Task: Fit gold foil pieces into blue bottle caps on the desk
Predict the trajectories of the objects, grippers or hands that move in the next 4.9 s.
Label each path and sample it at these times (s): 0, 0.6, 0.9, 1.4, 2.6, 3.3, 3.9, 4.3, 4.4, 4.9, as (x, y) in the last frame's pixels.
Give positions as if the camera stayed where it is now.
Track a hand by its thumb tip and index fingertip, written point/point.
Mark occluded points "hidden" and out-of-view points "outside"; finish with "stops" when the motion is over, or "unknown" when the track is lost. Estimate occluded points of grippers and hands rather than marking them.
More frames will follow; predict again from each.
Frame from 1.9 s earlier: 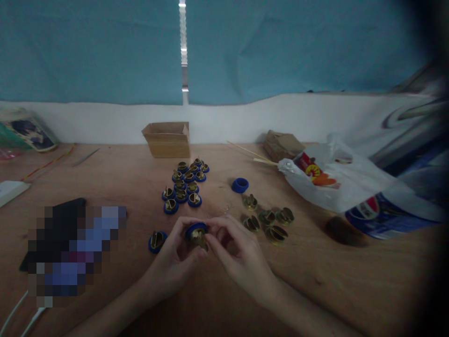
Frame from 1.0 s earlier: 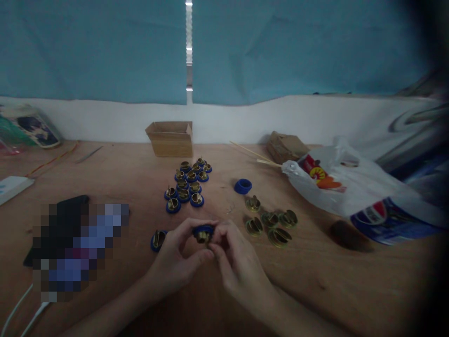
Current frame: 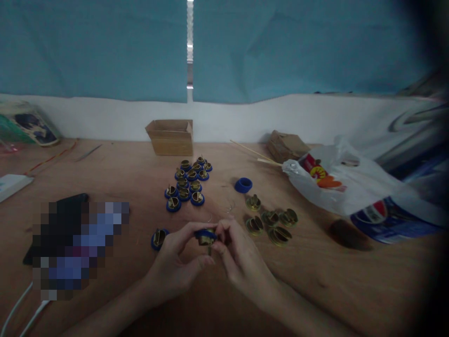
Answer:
blue plastic cap ring: (205, 234) (204, 231) (203, 231) (203, 234) (199, 234) (216, 245) stops
gold metal insert: (206, 242) (206, 240) (205, 240) (205, 242) (213, 231) (229, 213) (205, 240) (207, 244) (207, 245) (190, 222)
left hand: (211, 258)/(215, 227) (212, 258)/(213, 226) (212, 255)/(211, 225) (213, 257)/(213, 228) (198, 225)/(196, 224) (207, 237)/(209, 230) (209, 251)/(216, 228) (211, 256)/(216, 231) (213, 259)/(217, 233) (200, 227)/(193, 211)
right hand: (220, 241)/(218, 242) (210, 237)/(218, 233) (213, 234)/(213, 230) (218, 237)/(214, 238) (217, 224)/(223, 234) (232, 206)/(241, 220) (204, 251)/(221, 251) (213, 244)/(222, 262) (213, 247)/(223, 265) (225, 220)/(223, 226)

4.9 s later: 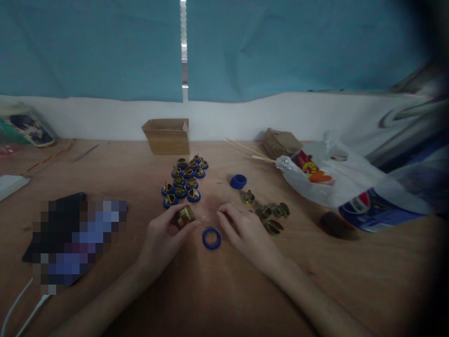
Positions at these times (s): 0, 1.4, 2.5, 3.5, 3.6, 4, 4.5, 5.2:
blue plastic cap ring: (211, 239) (249, 180) (241, 177) stops
gold metal insert: (186, 217) (197, 222) (219, 250) (258, 247) (262, 246) (277, 245) stops
blue plastic cap ring: (155, 236) (155, 236) (155, 236) (165, 237) (174, 233) (207, 220) (206, 215) (204, 219)
gold metal insert: (156, 231) (156, 231) (156, 231) (169, 233) (171, 233) (203, 224) stops
left hand: (196, 221)/(190, 206) (197, 227)/(196, 217) (219, 274)/(215, 232) (158, 238)/(165, 232) (167, 237)/(174, 232) (201, 229)/(201, 208) (206, 228)/(211, 216) (207, 230)/(208, 224)
right hand: (220, 214)/(218, 220) (246, 183)/(246, 175) (224, 262)/(217, 242) (259, 242)/(255, 241) (245, 240)/(244, 242) (199, 234)/(208, 229) (217, 223)/(210, 213) (217, 225)/(211, 222)

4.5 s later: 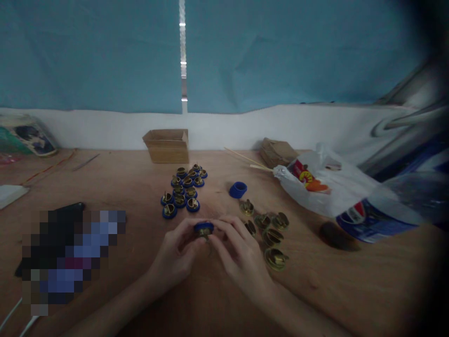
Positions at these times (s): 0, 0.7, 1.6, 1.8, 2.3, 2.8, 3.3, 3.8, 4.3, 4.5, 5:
blue plastic cap ring: (203, 227) (201, 230) (206, 236) (207, 238) (206, 238) (203, 231) (204, 231) (205, 239) (210, 248) (208, 244) (206, 238)
left hand: (204, 239)/(209, 227) (205, 241)/(206, 235) (206, 247)/(206, 230) (202, 246)/(206, 234) (194, 238)/(203, 234) (197, 240)/(196, 232) (200, 245)/(195, 235) (197, 246)/(194, 240) (202, 256)/(203, 254) (202, 253)/(203, 250) (201, 243)/(203, 245)
right hand: (215, 235)/(208, 224) (215, 236)/(208, 233) (217, 241)/(214, 239) (217, 241)/(212, 241) (215, 241)/(211, 242) (211, 239)/(212, 228) (212, 237)/(210, 227) (208, 242)/(215, 237) (213, 228)/(211, 232) (215, 223)/(217, 229) (215, 229)/(212, 232)

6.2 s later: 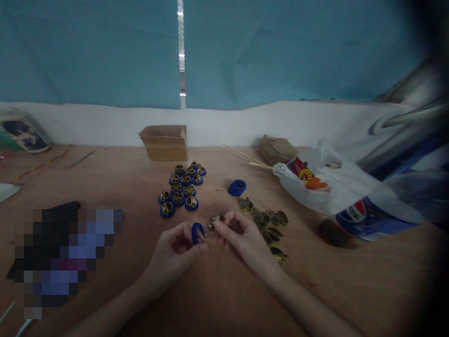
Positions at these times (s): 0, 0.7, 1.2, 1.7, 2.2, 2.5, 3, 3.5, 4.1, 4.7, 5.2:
blue plastic cap ring: (198, 233) (203, 224) (202, 221) (201, 221) (205, 226) (207, 227) (197, 218) stops
gold metal insert: (216, 226) (212, 234) (207, 245) (206, 243) (208, 245) (207, 249) (199, 236) (195, 233) stops
left hand: (207, 243)/(194, 250) (202, 233)/(204, 244) (203, 237)/(212, 247) (204, 239)/(210, 246) (206, 243)/(217, 251) (203, 243)/(221, 246) (190, 225)/(202, 224) (183, 222)/(197, 223) stops
right hand: (214, 220)/(227, 228) (204, 245)/(220, 250) (200, 263)/(211, 263) (210, 254)/(205, 264) (211, 258)/(216, 273) (209, 258)/(215, 274) (226, 227)/(221, 231) (214, 233)/(204, 224) (215, 235)/(207, 237) (216, 231)/(209, 235) (216, 230)/(211, 238)

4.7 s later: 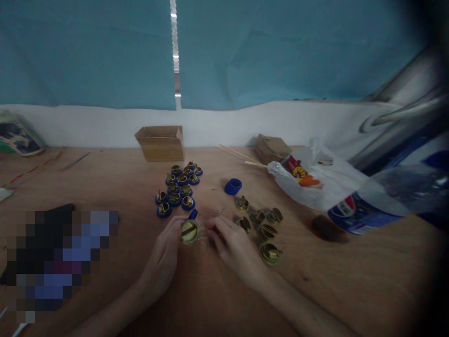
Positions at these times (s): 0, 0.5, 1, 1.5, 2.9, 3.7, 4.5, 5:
right hand: (213, 230)/(206, 234) (213, 229)/(208, 236) (211, 231)/(209, 242) (209, 235)/(203, 239) (213, 242)/(203, 240) (217, 240)/(207, 239) (211, 231)/(207, 240) (212, 227)/(210, 235)

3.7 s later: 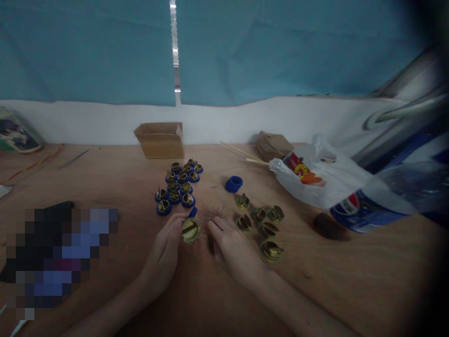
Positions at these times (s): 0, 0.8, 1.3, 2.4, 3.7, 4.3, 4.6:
right hand: (217, 238)/(207, 237) (211, 228)/(207, 237) (211, 224)/(210, 233) (211, 236)/(204, 238) (216, 233)/(210, 236) (219, 233)/(213, 235) (218, 229)/(215, 232)

